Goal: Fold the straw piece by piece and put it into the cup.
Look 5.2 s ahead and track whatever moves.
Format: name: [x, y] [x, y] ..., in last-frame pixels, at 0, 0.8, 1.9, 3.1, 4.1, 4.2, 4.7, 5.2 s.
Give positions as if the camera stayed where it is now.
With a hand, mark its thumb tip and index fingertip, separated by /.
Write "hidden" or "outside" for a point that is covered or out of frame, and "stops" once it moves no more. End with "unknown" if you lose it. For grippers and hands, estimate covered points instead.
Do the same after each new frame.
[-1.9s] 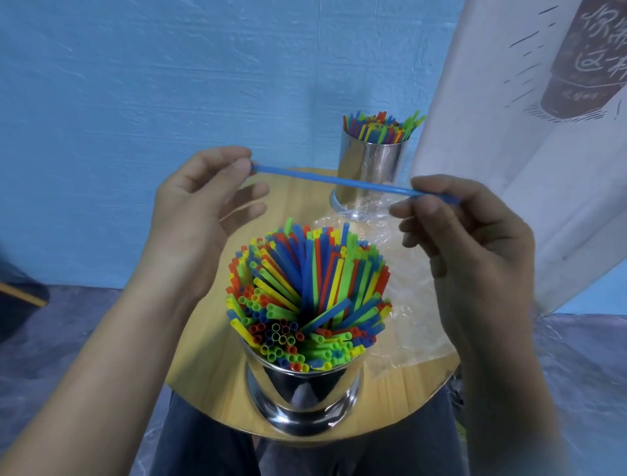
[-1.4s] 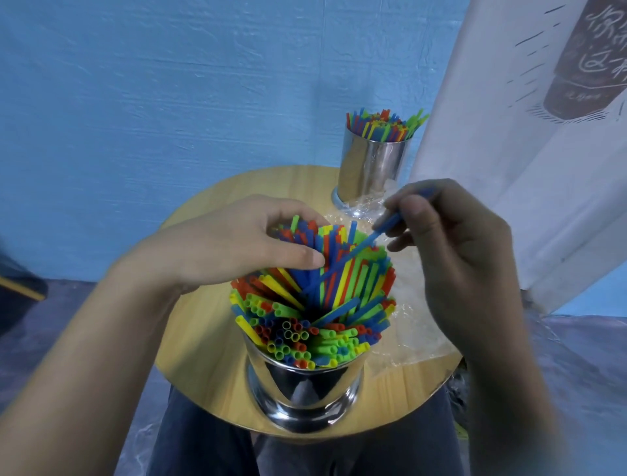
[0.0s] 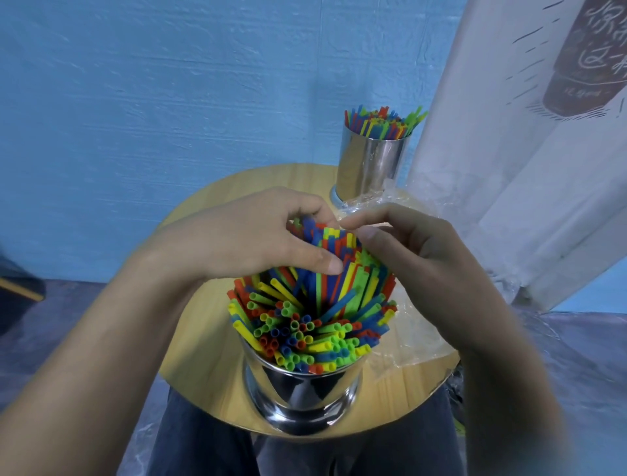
red straw: hidden hidden [330, 232] [430, 206] [348, 242] [345, 244] hidden hidden
left hand: [342, 268]/[339, 246] [349, 254]/[339, 248] [330, 178]/[338, 168] [313, 194]/[310, 181] [336, 254]/[335, 241] [330, 259]/[335, 245] [335, 243]/[330, 243] [344, 249]/[347, 237]
right hand: [367, 228]/[345, 234] [369, 233]/[349, 239] [371, 231]/[351, 229] [497, 171]/[461, 187] [384, 192]/[377, 171] [376, 198]/[379, 186] [364, 233]/[346, 231] [375, 228]/[358, 234]

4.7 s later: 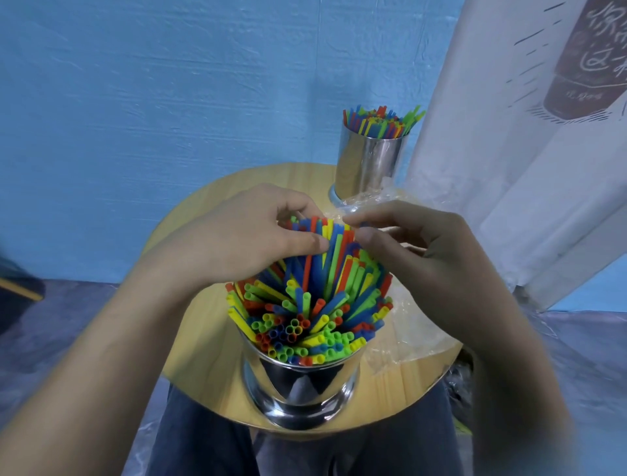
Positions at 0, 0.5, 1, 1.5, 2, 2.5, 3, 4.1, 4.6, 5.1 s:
yellow straw: hidden hidden hidden hidden hidden [330, 257] [331, 239] hidden hidden [413, 220]
bunch of colorful straws: [309, 294] [307, 295] [306, 287] [325, 294] stops
left hand: [333, 240]/[328, 240] [342, 246]/[345, 234] [325, 227]/[311, 224] [335, 244]/[329, 235] [337, 240]/[335, 236] [335, 235]/[338, 232] [333, 184]/[327, 186] [310, 195]/[298, 181] [316, 251]/[322, 245] [327, 231]/[322, 236]
right hand: [362, 230]/[344, 227] [373, 225]/[356, 230] [374, 228]/[352, 230] [363, 242]/[343, 235] [365, 242]/[342, 236] [366, 242]/[343, 236] [377, 230]/[354, 216] unknown

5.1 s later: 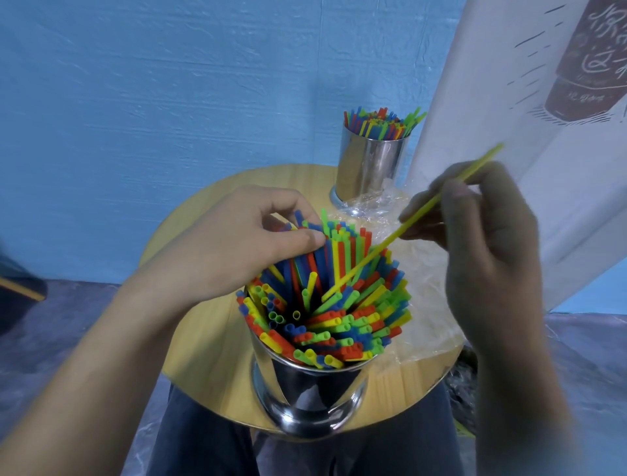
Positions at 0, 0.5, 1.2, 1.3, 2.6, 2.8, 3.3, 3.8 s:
yellow straw: [412, 221] [363, 250] [347, 268] [347, 268] hidden hidden hidden hidden
green straw: hidden hidden [327, 245] [318, 219] [379, 243] [352, 260] [339, 279] [339, 279]
left hand: [327, 232]/[322, 237] [335, 232]/[330, 239] [334, 199]/[328, 206] [319, 160]/[314, 168] [314, 234]/[332, 241] [295, 238]/[322, 240] [315, 250]/[325, 248] [344, 254]/[339, 239]
right hand: [454, 184]/[436, 191] [379, 223]/[376, 196] [369, 240]/[360, 243] [365, 239]/[357, 242] [418, 203]/[404, 205] [365, 237]/[353, 235] [363, 233]/[337, 231] [356, 248]/[353, 217]

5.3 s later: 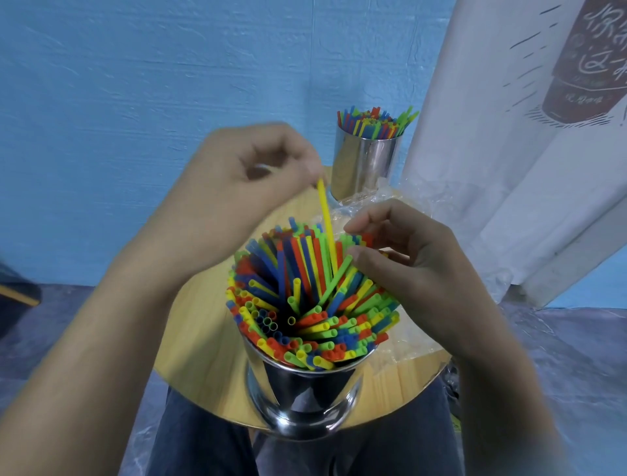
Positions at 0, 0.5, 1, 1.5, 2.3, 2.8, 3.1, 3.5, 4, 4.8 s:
yellow straw: [328, 226] [277, 162] [394, 184] [355, 246] hidden hidden hidden hidden hidden hidden
blue straw: hidden hidden hidden hidden hidden hidden hidden [322, 242] [278, 166] [434, 185]
left hand: [318, 166]/[318, 183] [181, 102]/[191, 106] [264, 176]/[270, 187] [313, 244]/[337, 227] [357, 269]/[356, 247] [331, 248]/[314, 238] [339, 233]/[323, 233] [333, 231]/[326, 223] [239, 88]/[240, 68] [316, 233]/[320, 197]
right hand: [352, 245]/[350, 237] [361, 227]/[351, 214] [475, 170]/[452, 171] [364, 207]/[380, 187] [388, 231]/[368, 244] [367, 228]/[342, 235] [368, 229]/[343, 235] [367, 233]/[344, 237] [366, 232]/[346, 235] [502, 160]/[468, 169]

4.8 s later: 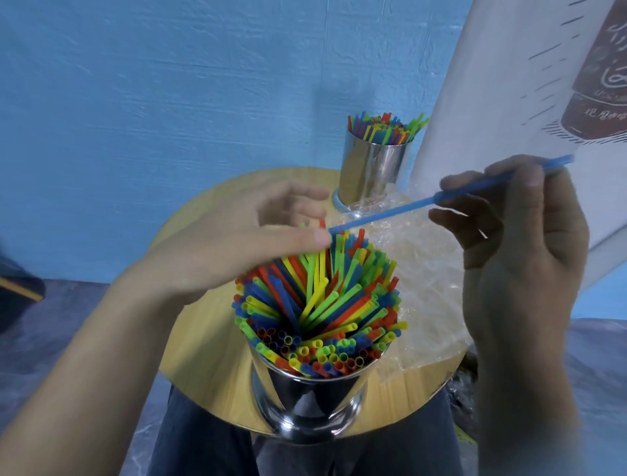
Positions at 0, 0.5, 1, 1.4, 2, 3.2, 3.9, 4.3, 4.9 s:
blue straw: [451, 194] [376, 222] hidden hidden hidden hidden hidden hidden hidden
bunch of colorful straws: [318, 305] [320, 305] [319, 308] [322, 311] [337, 327] [296, 301] [301, 301] [306, 285] [305, 269]
steel cup of straws: [309, 394] [309, 394] [309, 394] [311, 400] [321, 424] [291, 388] [293, 388] [295, 362] [295, 362]
left hand: [330, 239]/[334, 203] [321, 258]/[335, 252] [344, 263]/[335, 244] [351, 252]/[343, 246] [361, 254]/[345, 248] [318, 255]/[325, 236] [304, 259]/[319, 242] [312, 202]/[323, 203] [301, 301]/[306, 221]
right hand: [521, 172]/[487, 180] [388, 198]/[402, 174] [354, 228]/[344, 246] [374, 237]/[354, 242] [384, 241]/[355, 244] [351, 271]/[330, 248] [370, 251]/[338, 247] [379, 220]/[341, 216] [311, 322]/[298, 222]

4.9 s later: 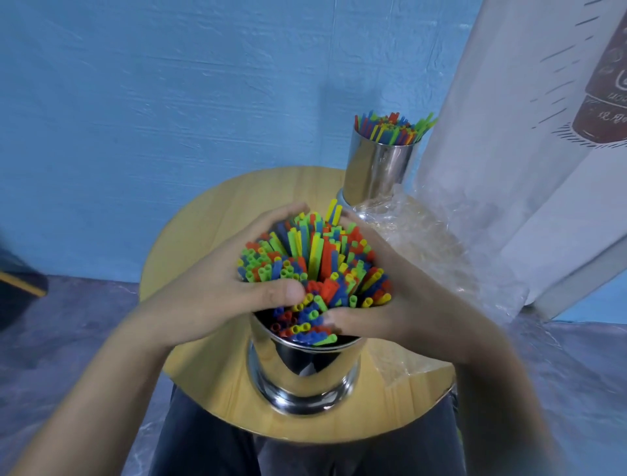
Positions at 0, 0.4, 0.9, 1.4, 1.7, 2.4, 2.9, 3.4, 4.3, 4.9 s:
bunch of colorful straws: [313, 273] [313, 264] [318, 252] [309, 234] [292, 199] [273, 141] [271, 131] stops
steel cup of straws: [304, 364] [304, 364] [304, 364] [304, 318] [292, 273] [275, 203] [273, 190] stops
steel cup of straws: [376, 173] [376, 173] [376, 173] [376, 173] [376, 173] [376, 173] [376, 173] [376, 173] [378, 157] [393, 148]
left hand: [310, 306]/[314, 223] [316, 247]/[315, 213] [300, 233]/[308, 193] [324, 303]/[255, 164] [300, 245]/[236, 170] [273, 214]/[244, 180] [277, 218]/[271, 209] [349, 209]/[343, 195] [371, 162]/[343, 133] [381, 163]/[353, 116]
right hand: [319, 327]/[306, 224] [305, 297]/[311, 236] [327, 254]/[328, 211] [315, 276]/[321, 218] [293, 256]/[322, 195] [290, 219]/[304, 202] [319, 205]/[319, 202] [395, 224]/[396, 210] [387, 163]/[396, 148] [402, 162]/[417, 132]

